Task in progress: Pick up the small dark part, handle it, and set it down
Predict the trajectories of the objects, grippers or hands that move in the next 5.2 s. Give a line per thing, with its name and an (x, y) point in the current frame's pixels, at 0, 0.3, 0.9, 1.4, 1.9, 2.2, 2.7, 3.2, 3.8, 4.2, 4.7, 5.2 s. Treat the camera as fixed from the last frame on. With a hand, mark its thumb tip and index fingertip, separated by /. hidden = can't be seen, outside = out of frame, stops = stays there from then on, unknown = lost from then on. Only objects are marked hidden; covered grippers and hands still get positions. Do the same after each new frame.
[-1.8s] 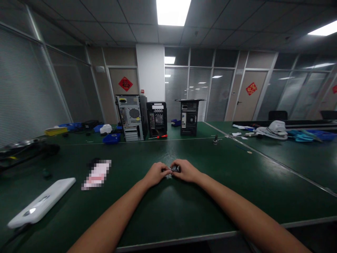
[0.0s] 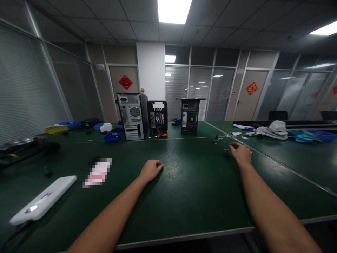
small dark part: (226, 151) (228, 151) (227, 152) (225, 153) (224, 152) (226, 154) (222, 149) (175, 166) (175, 167) (177, 165) (178, 168) (211, 152)
left hand: (163, 165)/(164, 166) (163, 166)/(164, 166) (163, 166)/(164, 166) (163, 166)/(164, 166) (163, 166)/(164, 166) (163, 166)/(164, 166) (165, 167)/(165, 167) (173, 167)/(172, 170) (173, 169)/(170, 173) (173, 171)/(172, 174) (175, 173)/(170, 175) (169, 168)/(165, 172)
right hand: (230, 146)/(231, 145) (228, 149)/(228, 147) (229, 151)/(228, 149) (227, 150)/(227, 149) (226, 151)/(227, 150) (226, 151)/(227, 151) (221, 152)/(220, 147) (178, 170)/(171, 162) (177, 171)/(171, 164) (176, 170)/(172, 166) (176, 175)/(173, 170) (211, 153)/(209, 152)

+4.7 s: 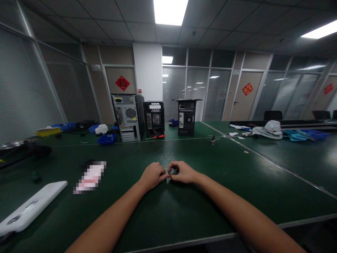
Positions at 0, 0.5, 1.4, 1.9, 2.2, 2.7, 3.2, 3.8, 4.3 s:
small dark part: (173, 171) (208, 154) (222, 154) (229, 155) (228, 154) (228, 154) (228, 154) (224, 153) (174, 168)
left hand: (170, 176)/(165, 178) (164, 171)/(160, 175) (160, 171)/(158, 173) (158, 169)/(157, 170) (156, 169)/(156, 170) (157, 170)/(156, 170) (157, 170)/(157, 170) (157, 170)/(157, 171) (167, 171)/(166, 172)
right hand: (171, 178)/(168, 173) (207, 154)/(205, 153) (225, 148)/(224, 146) (231, 147)/(232, 146) (230, 152)/(229, 150) (229, 153)/(228, 150) (227, 152)/(228, 153) (223, 155)/(223, 151) (174, 173)/(169, 168)

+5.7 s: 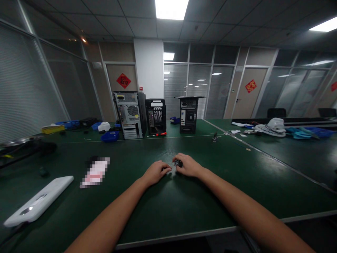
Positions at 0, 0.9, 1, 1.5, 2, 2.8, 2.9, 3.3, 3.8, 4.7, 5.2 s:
small dark part: (178, 163) (224, 149) stops
left hand: (171, 170)/(171, 171) (165, 167)/(166, 167) stops
right hand: (177, 167)/(173, 163) (224, 148)/(224, 147) (223, 148)/(224, 147) (223, 148)/(224, 147) (223, 149)/(224, 149) (225, 148)/(225, 149) (224, 147)/(225, 149) (224, 147)/(226, 149) (226, 148)/(224, 145) (224, 148)/(224, 147) (224, 148)/(224, 148)

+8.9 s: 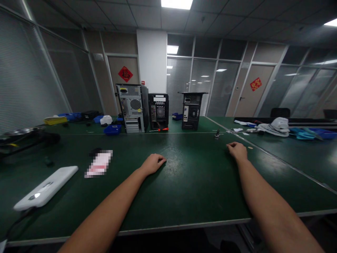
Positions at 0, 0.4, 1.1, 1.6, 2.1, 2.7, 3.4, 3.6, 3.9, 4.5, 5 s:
small dark part: (229, 148) (228, 147) (227, 147) (227, 148) (230, 148) (213, 146) (174, 160) (177, 157) (175, 160) (212, 144) (228, 146)
left hand: (166, 160)/(167, 162) (166, 160)/(167, 162) (166, 160)/(167, 162) (166, 160)/(167, 162) (166, 160)/(167, 162) (167, 160)/(168, 162) (172, 160)/(170, 163) (171, 161)/(169, 163) (173, 163)/(172, 165) (167, 159)/(168, 160) (166, 159)/(167, 160)
right hand: (227, 146)/(229, 146) (229, 143)/(229, 141) (230, 146)/(228, 144) (229, 147)/(227, 145) (230, 146)/(231, 147) (212, 147)/(210, 142) (174, 164)/(170, 157) (176, 161)/(174, 155) (175, 165)/(172, 159) (210, 146)/(209, 144) (227, 146)/(228, 145)

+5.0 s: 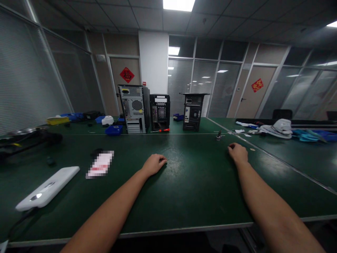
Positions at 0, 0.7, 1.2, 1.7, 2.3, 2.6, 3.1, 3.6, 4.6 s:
small dark part: (230, 148) (230, 147) (229, 148) (228, 149) (229, 149) (229, 150) (227, 149) (203, 147) (175, 162)
left hand: (167, 160)/(168, 161) (167, 161)/(168, 162) (167, 161)/(168, 162) (167, 161)/(168, 162) (167, 161)/(168, 162) (167, 161)/(168, 163) (168, 161)/(168, 163) (171, 162)/(171, 163) (175, 167)/(172, 169)
right hand: (229, 148)/(230, 147) (229, 147)/(230, 146) (229, 146)/(230, 146) (229, 147)/(229, 146) (227, 146)/(229, 148) (228, 147)/(230, 149) (227, 148)/(229, 146) (203, 149)/(199, 142) (176, 167)/(170, 161)

